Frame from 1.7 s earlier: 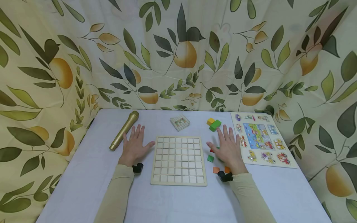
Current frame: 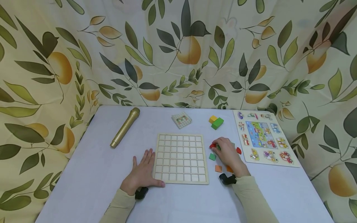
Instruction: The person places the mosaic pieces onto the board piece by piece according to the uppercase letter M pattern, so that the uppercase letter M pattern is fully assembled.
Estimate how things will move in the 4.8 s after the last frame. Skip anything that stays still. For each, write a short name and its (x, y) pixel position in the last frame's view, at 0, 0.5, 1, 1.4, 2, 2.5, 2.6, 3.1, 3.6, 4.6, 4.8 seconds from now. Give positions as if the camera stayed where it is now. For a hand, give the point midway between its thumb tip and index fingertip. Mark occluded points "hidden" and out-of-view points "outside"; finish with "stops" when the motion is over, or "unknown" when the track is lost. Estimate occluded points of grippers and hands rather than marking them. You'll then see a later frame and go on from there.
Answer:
red quarter-circle tile: (213, 146) (197, 144) (183, 145) (175, 146) (168, 147) stops
right hand: (217, 146) (203, 144) (189, 145) (180, 147) (173, 148) (173, 148) (173, 148) (184, 143) (214, 142) (226, 147) (223, 145)

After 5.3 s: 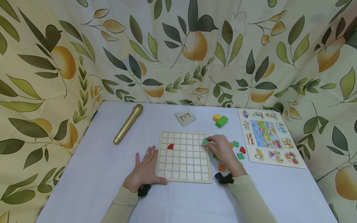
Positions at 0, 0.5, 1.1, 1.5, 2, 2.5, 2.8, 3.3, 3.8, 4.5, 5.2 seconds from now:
green square tile: (206, 141) (190, 142) (178, 145) stops
right hand: (212, 142) (196, 142) (184, 145) (182, 146) (182, 147) (181, 147) (183, 145) (205, 143) (230, 143) (235, 145) (232, 141)

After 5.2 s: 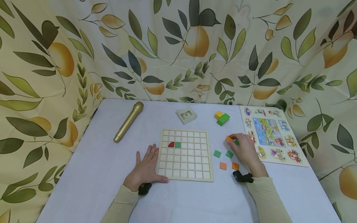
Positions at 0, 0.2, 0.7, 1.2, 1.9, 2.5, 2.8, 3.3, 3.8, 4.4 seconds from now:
orange square tile: (229, 139) (226, 137) (215, 136) (204, 135) (188, 142) (185, 144) stops
right hand: (234, 139) (232, 137) (220, 137) (210, 136) (194, 142) (190, 145) (190, 145) (190, 145) (205, 141) (234, 141)

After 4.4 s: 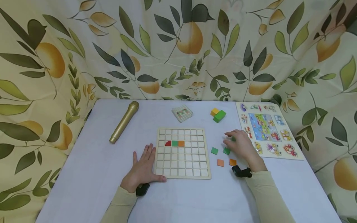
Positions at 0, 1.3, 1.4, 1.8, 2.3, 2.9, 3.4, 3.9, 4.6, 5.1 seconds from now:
green square tile: (233, 139) (233, 137) (231, 136) (221, 133) (206, 134) (190, 139) (188, 142) stops
right hand: (230, 138) (239, 138) (238, 137) (227, 134) (211, 135) (196, 139) (194, 143) (194, 143) (194, 144) (196, 141)

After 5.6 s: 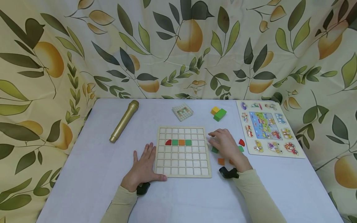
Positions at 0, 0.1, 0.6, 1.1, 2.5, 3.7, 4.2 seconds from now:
red quarter-circle tile: (242, 142) (242, 142) (242, 142) (242, 141) (240, 139) (200, 138) (196, 141)
right hand: (215, 138) (220, 138) (242, 141) (247, 141) (243, 140) (204, 139) (200, 142)

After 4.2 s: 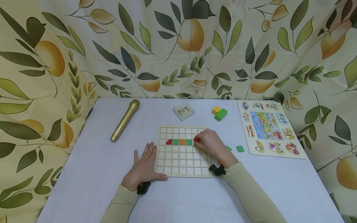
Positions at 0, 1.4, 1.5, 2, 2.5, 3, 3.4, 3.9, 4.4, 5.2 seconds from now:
green square tile: (215, 149) (215, 149) (215, 149) (215, 149) (215, 149) (215, 149) (213, 145) (207, 142) (200, 141) (184, 144)
right hand: (200, 142) (214, 136) (217, 137) (222, 144) (221, 149) (221, 149) (219, 145) (212, 143) (204, 142) (190, 145)

